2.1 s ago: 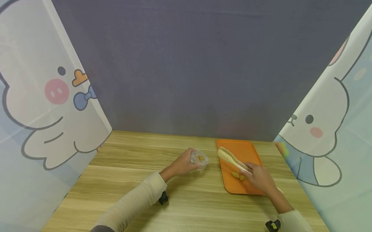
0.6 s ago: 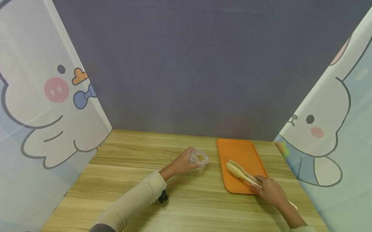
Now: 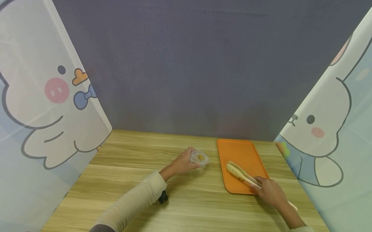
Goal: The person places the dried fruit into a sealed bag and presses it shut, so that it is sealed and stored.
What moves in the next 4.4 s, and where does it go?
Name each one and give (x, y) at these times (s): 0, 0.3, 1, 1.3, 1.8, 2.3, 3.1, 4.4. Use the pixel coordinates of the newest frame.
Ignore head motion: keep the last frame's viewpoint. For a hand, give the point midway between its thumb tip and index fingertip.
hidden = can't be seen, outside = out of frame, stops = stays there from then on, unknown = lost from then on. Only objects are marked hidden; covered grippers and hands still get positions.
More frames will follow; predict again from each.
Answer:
cream plastic tongs: (258, 185) (258, 185) (257, 182) (256, 179) (253, 174) (246, 168) (232, 163) (224, 162)
right hand: (255, 187) (255, 187) (254, 183) (253, 181) (250, 176) (244, 170) (228, 165) (220, 162)

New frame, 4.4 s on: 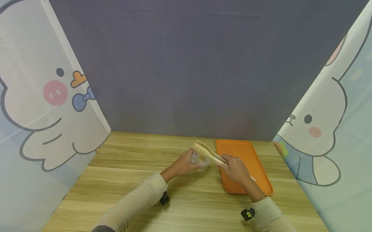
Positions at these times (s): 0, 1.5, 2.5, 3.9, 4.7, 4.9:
cream plastic tongs: (223, 162) (249, 168) (262, 179) (265, 184) (264, 179) (263, 177)
right hand: (219, 163) (246, 170) (259, 181) (262, 185) (261, 180) (260, 179)

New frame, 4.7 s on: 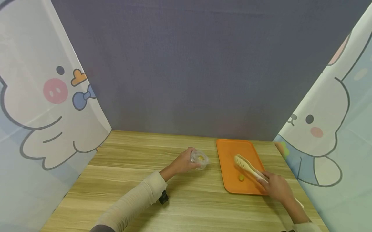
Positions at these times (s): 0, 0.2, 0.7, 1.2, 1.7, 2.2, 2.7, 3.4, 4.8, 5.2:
cream plastic tongs: (264, 179) (263, 177) (258, 173) (249, 167) (239, 163) (230, 162) (225, 163) (228, 161) (254, 173) (259, 179)
right hand: (262, 180) (261, 179) (255, 175) (246, 168) (236, 165) (226, 164) (221, 164) (224, 163) (250, 175) (256, 181)

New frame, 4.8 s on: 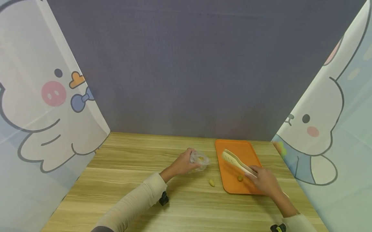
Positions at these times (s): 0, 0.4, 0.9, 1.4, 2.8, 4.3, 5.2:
cream plastic tongs: (252, 173) (258, 178) (263, 185) (265, 188) (261, 184) (232, 165) (221, 162)
yellow dried fruit piece: (240, 179) (240, 179) (240, 179) (240, 179) hidden (209, 146) hidden
right hand: (249, 175) (255, 180) (259, 186) (260, 190) (258, 186) (229, 166) (217, 163)

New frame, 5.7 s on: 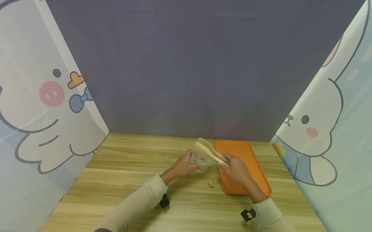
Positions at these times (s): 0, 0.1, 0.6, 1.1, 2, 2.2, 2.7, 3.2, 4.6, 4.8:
cream plastic tongs: (224, 161) (226, 160) (245, 158) (261, 162) (281, 173) (282, 174) (282, 178) (282, 179) (284, 183) (284, 183)
right hand: (221, 162) (223, 162) (243, 159) (260, 162) (283, 177) (284, 180) (285, 184) (285, 186) (240, 156) (227, 159)

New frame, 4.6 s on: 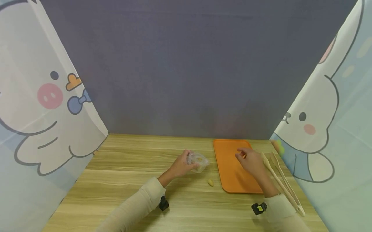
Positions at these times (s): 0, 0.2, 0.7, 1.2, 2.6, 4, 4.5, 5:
left hand: (196, 161) (196, 161) (196, 162) (195, 162) (191, 162) (181, 172) (182, 172) (186, 171)
right hand: (238, 155) (226, 158) (205, 162) (199, 166) (205, 157) (217, 146) (215, 146) (213, 146)

